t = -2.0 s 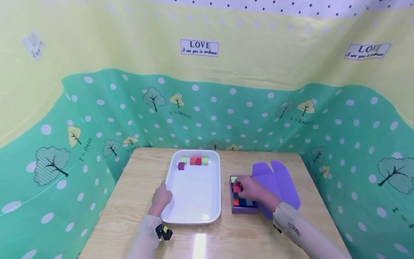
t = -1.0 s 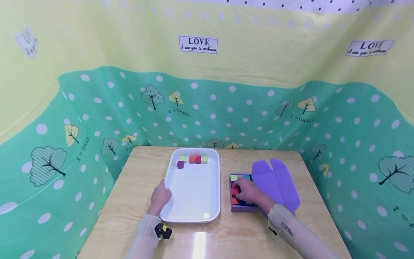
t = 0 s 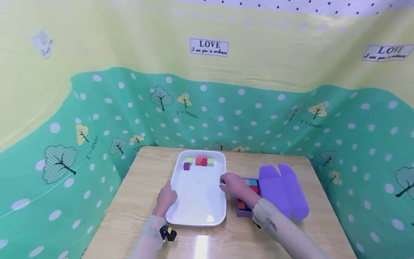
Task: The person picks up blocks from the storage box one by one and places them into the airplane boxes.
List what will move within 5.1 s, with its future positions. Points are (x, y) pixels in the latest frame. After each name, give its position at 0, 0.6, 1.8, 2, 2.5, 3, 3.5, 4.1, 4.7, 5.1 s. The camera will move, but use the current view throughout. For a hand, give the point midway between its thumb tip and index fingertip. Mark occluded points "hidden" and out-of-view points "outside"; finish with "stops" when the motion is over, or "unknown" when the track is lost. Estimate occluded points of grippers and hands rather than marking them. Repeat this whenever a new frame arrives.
light green block: (211, 162) (211, 162) (211, 167) (216, 166) (241, 180) (250, 192) (249, 194) stops
right hand: (219, 186) (207, 173) (211, 169) (215, 168) (237, 181) (245, 194) (246, 197) (244, 198) (244, 198) (218, 184)

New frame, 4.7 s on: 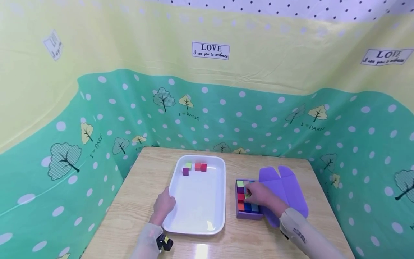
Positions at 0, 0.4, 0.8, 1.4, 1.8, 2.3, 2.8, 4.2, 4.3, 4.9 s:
red block: (204, 168) (204, 168) (204, 168) (204, 168) (204, 169) (204, 169) (222, 175) (257, 194) stops
right hand: (244, 199) (218, 184) (200, 173) (198, 168) (200, 171) (202, 171) (218, 176) (254, 198) stops

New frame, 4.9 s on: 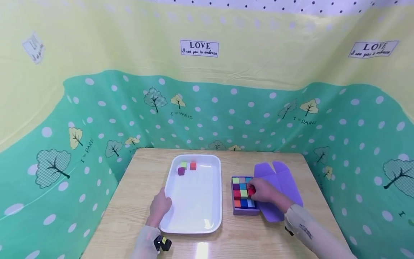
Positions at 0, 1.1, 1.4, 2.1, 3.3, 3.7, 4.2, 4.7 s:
orange block: (193, 166) (193, 166) (193, 166) (193, 166) (191, 168) (206, 172) (231, 185) (238, 194)
right hand: (248, 195) (246, 197) (246, 194) (205, 180) (189, 170) (202, 173) (227, 187) (237, 197)

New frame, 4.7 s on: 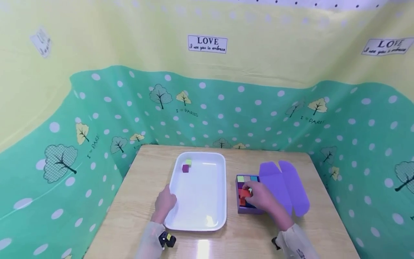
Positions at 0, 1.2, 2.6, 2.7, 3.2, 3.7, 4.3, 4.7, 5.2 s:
purple block: (186, 168) (186, 168) (186, 168) (186, 168) (182, 169) (193, 172) (206, 176) (235, 182) (252, 194)
right hand: (242, 196) (240, 202) (192, 175) (187, 174) (179, 172) (183, 174) (203, 178) (231, 184) (248, 195)

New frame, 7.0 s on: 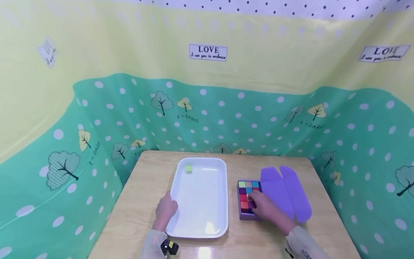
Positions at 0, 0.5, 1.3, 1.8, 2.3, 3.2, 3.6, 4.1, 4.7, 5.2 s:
light green block: (189, 169) (189, 169) (189, 169) (187, 171) (191, 176) (235, 188) (253, 194) (259, 201) stops
right hand: (248, 208) (248, 205) (191, 176) (185, 177) (189, 177) (231, 191) (248, 197) (256, 205) stops

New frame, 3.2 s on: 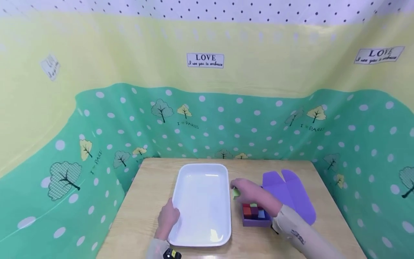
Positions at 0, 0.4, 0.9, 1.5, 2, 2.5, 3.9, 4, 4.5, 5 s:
light green block: (235, 193) (254, 198) (261, 206) (261, 207) (260, 208) (260, 209) (270, 212) stops
purple cardboard box with open lid: (274, 201) (274, 201) (274, 201) (274, 201) (274, 201) (274, 201) (275, 203) (275, 202) (275, 201) (284, 194)
left hand: (170, 206) (170, 204) (170, 204) (170, 204) (170, 204) (170, 204) (184, 204) (181, 206) (169, 211) (171, 210)
right hand: (232, 196) (249, 202) (257, 210) (259, 211) (258, 212) (258, 213) (240, 215) (239, 220) (244, 222) (256, 217)

